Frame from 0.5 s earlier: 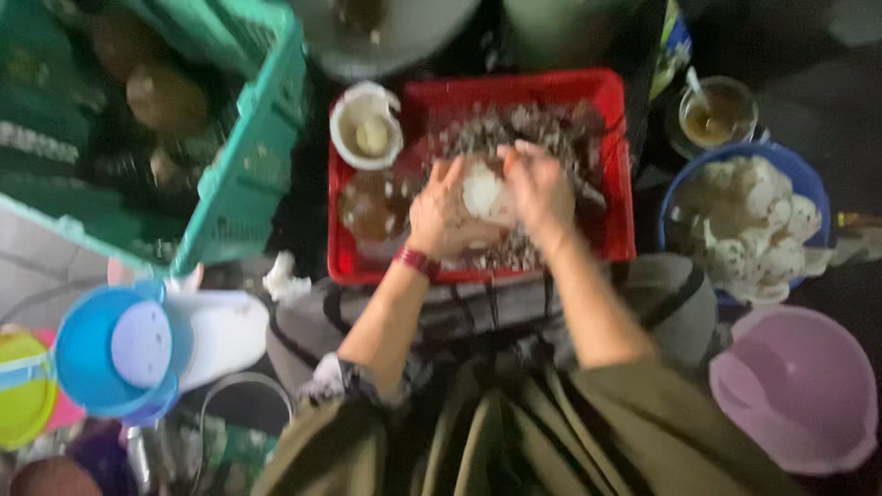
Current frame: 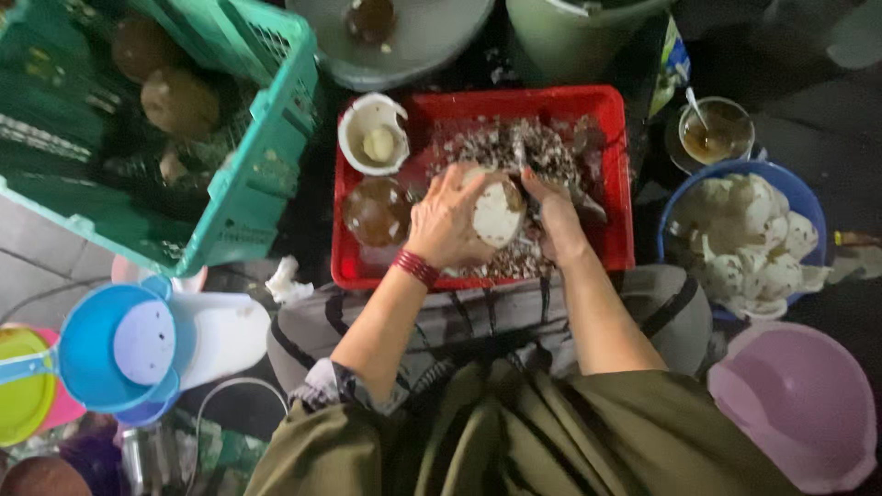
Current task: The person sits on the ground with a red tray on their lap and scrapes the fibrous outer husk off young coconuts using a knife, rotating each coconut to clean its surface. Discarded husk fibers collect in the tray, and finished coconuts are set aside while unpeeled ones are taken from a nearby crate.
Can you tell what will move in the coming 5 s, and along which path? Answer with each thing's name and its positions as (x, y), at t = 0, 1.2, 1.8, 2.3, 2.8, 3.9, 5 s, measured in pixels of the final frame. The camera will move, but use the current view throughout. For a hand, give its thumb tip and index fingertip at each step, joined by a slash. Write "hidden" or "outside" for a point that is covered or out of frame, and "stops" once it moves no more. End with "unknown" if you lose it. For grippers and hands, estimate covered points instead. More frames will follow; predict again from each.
metal peeling knife: (521, 156) (515, 160) (517, 146) (523, 149) (509, 183) (528, 155) (514, 148)
left hand: (489, 249)/(497, 173) (503, 239)/(489, 163) (492, 242)/(484, 164) (499, 238)/(474, 154) (501, 244)/(490, 176) (484, 240)/(470, 157) (491, 238)/(480, 167)
right hand: (520, 171)/(507, 182) (507, 169)/(504, 165) (520, 165)/(507, 164) (525, 169)/(515, 167) (505, 191)/(509, 179) (529, 174)/(510, 175) (504, 168)/(498, 179)

